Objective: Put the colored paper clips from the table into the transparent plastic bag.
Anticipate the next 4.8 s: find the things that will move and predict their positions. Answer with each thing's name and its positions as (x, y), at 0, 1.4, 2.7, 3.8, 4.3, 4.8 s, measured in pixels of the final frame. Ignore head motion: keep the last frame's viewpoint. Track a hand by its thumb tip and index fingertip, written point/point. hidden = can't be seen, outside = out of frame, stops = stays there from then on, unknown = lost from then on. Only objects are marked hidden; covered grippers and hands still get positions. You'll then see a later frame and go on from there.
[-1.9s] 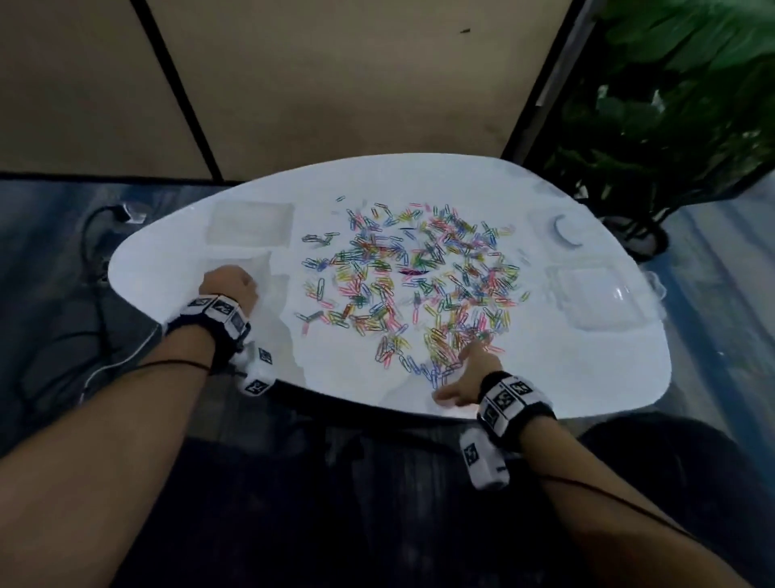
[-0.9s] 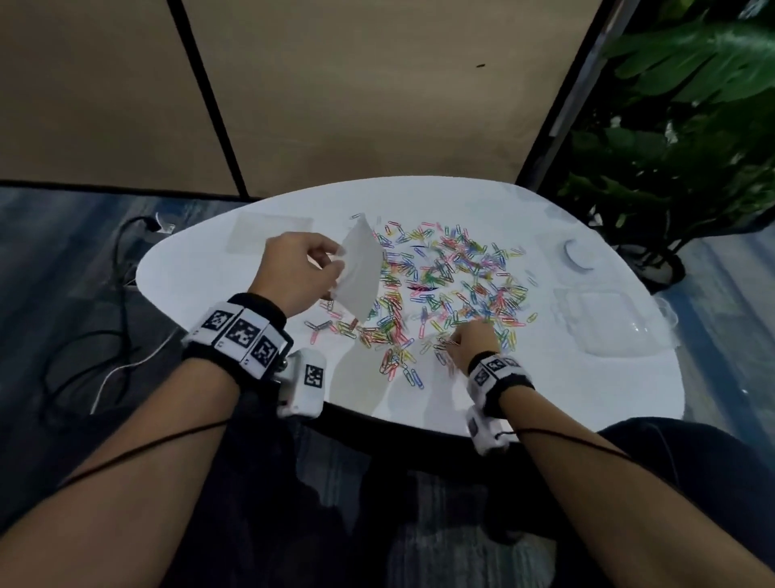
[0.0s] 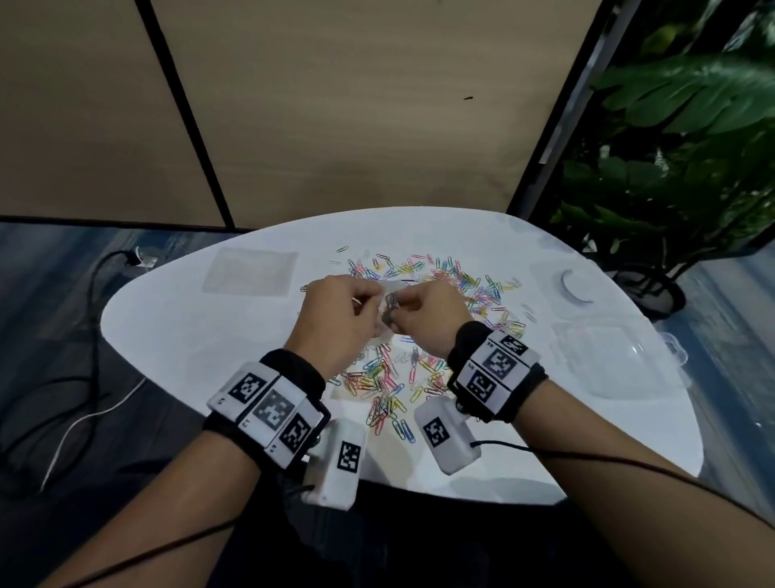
transparent plastic bag: (380, 325) (352, 324) (368, 365) (347, 341) (359, 345) (362, 369)
left hand: (372, 296)/(380, 291) (341, 294)/(348, 298) (363, 321)/(377, 321) (327, 311)/(336, 307) (344, 313)/(352, 316) (361, 321)/(375, 316)
right hand: (394, 314)/(382, 311) (457, 341)/(459, 339) (386, 338)/(361, 343) (437, 387)/(423, 381) (418, 309)/(413, 312) (379, 328)/(366, 336)

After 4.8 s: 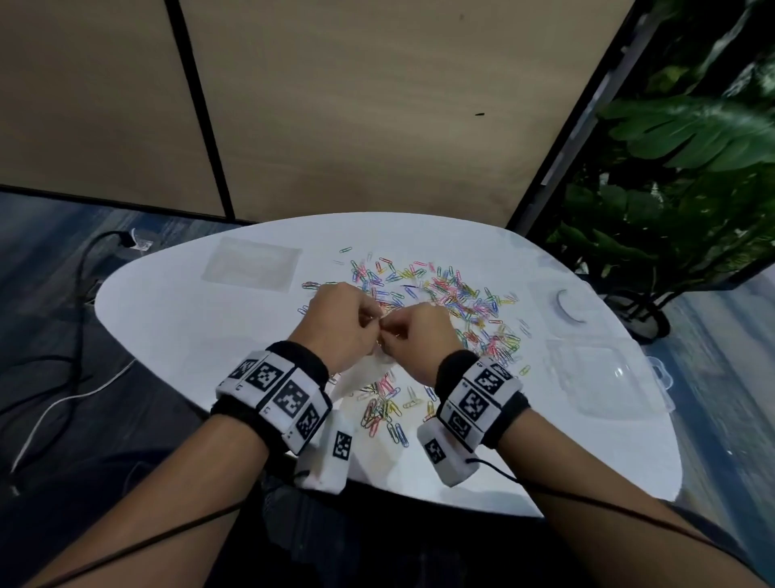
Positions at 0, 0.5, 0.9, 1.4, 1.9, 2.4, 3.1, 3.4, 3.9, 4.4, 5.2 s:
transparent plastic bag: (367, 370) (342, 335) (297, 340) (291, 346) (345, 362) (351, 371) (346, 372) (345, 366) (312, 344) (324, 354) (349, 374)
bunch of colored paper clips: hidden hidden (373, 406) (387, 379) (365, 312) (370, 321) hidden hidden hidden hidden hidden
bunch of colored paper clips: hidden hidden hidden hidden hidden hidden hidden hidden hidden (367, 380) (361, 336)
left hand: (370, 321)/(384, 318) (323, 301)/(332, 298) (275, 310)/(285, 306) (273, 315)/(289, 315) (342, 323)/(354, 333) (348, 327)/(361, 342) (342, 319)/(357, 319) (336, 316)/(350, 313) (301, 311)/(311, 312) (311, 323)/(321, 325) (347, 322)/(349, 331)
right hand: (387, 331)/(372, 338) (428, 416)/(439, 380) (372, 421)/(370, 378) (388, 375)/(388, 375) (377, 314)/(373, 310) (361, 339)/(366, 323) (365, 336)/(351, 337) (366, 331)/(346, 327) (378, 434)/(408, 382) (387, 384)/(374, 374) (367, 333)/(364, 331)

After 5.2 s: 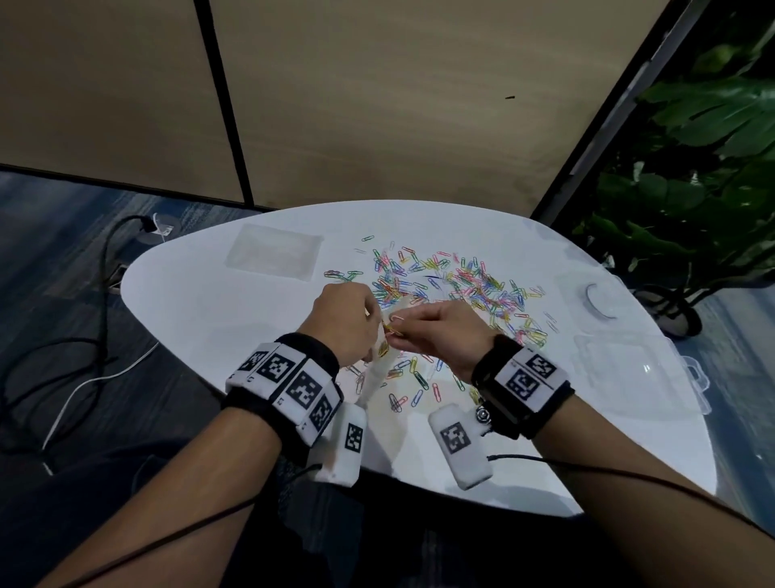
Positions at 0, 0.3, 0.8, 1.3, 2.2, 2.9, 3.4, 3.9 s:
transparent plastic bag: (377, 366) (388, 370) (382, 342) (384, 345) (395, 349) (384, 374) (351, 337) (280, 351)
bunch of colored paper clips: hidden hidden hidden (471, 366) (419, 300) hidden hidden hidden
left hand: (375, 313)/(377, 322) (388, 313)/(391, 319) (368, 305)/(374, 312) (371, 309)/(375, 316) (392, 310)/(392, 317) (389, 312)/(394, 320) (342, 303)/(345, 310) (262, 314)/(263, 319)
right hand: (396, 325)/(392, 323) (408, 335)/(392, 333) (511, 422)/(522, 393) (473, 381)/(469, 354) (432, 301)/(426, 294) (401, 348)/(390, 357) (504, 451)/(517, 426) (382, 395)/(406, 361)

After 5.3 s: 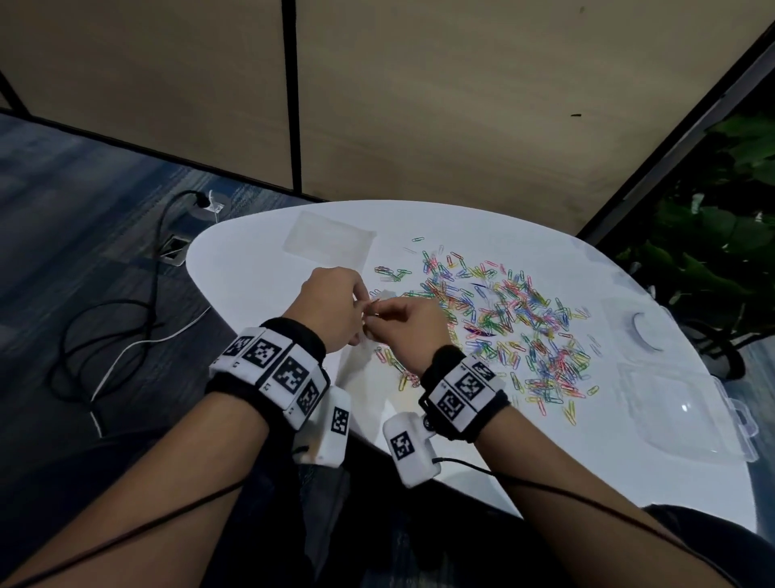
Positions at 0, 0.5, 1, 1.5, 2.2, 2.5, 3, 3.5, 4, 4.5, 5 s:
transparent plastic bag: (357, 358) (332, 304) (339, 312) (361, 320) (376, 351) (364, 349) (355, 316) (374, 323) (387, 322) (381, 340) (375, 320)
bunch of colored paper clips: hidden hidden hidden hidden hidden hidden hidden (446, 342) (419, 285) (385, 304) hidden
left hand: (358, 301)/(363, 306) (300, 276)/(316, 274) (317, 281)/(328, 284) (345, 290)/(355, 296) (376, 298)/(381, 303) (360, 298)/(367, 302) (337, 288)/(342, 294) (363, 294)/(364, 299) (375, 297)/(382, 305) (374, 295)/(383, 297) (361, 291)/(371, 299)
right hand: (370, 321)/(364, 314) (375, 330)/(361, 321) (416, 382)/(383, 354) (434, 322)/(431, 315) (385, 313)/(381, 317) (375, 320)/(368, 332) (419, 387)/(401, 357) (453, 344)/(444, 344) (428, 288)/(422, 281) (406, 304)/(388, 302) (476, 393)/(435, 359)

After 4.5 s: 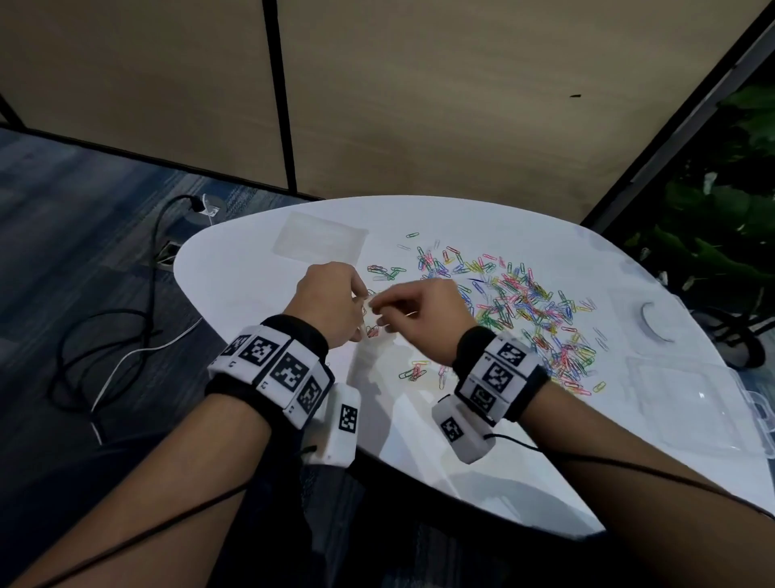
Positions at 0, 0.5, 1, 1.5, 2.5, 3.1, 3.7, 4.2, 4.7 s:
transparent plastic bag: (367, 346) (359, 325) (379, 331) (394, 334) (383, 330) (388, 328) (392, 330) (392, 357) (392, 333)
left hand: (358, 298)/(367, 301) (344, 295)/(353, 303) (364, 302)/(373, 308) (379, 308)/(393, 314) (360, 308)/(366, 301) (367, 309)/(374, 308) (373, 309)/(381, 310) (389, 317)/(391, 307) (370, 310)/(378, 310)
right hand: (392, 307)/(373, 305) (474, 394)/(430, 360) (468, 345)/(463, 343) (429, 293)/(419, 292) (433, 370)/(414, 357) (479, 364)/(460, 342) (472, 313)/(472, 306) (404, 329)/(398, 320) (450, 308)/(427, 303)

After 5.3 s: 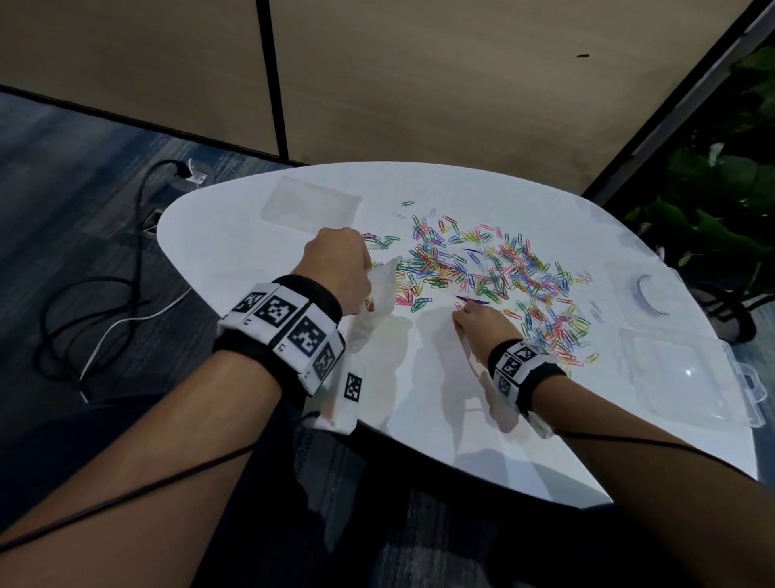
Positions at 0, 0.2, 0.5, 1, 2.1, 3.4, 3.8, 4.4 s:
transparent plastic bag: (379, 295) (380, 295) (380, 298) (381, 328) (385, 303) (398, 331) (400, 309) (389, 298)
left hand: (352, 275)/(362, 278) (355, 276)/(364, 279) (355, 278)/(365, 281) (376, 282)/(388, 276) (368, 275)/(379, 273) (391, 283)/(396, 285) (388, 280)/(397, 276) (370, 281)/(377, 278)
right hand: (472, 326)/(461, 319) (472, 313)/(468, 318) (474, 286)/(475, 279) (391, 295)/(394, 291) (479, 351)/(466, 335) (419, 298)/(395, 297) (431, 280)/(420, 277) (455, 371)/(449, 332)

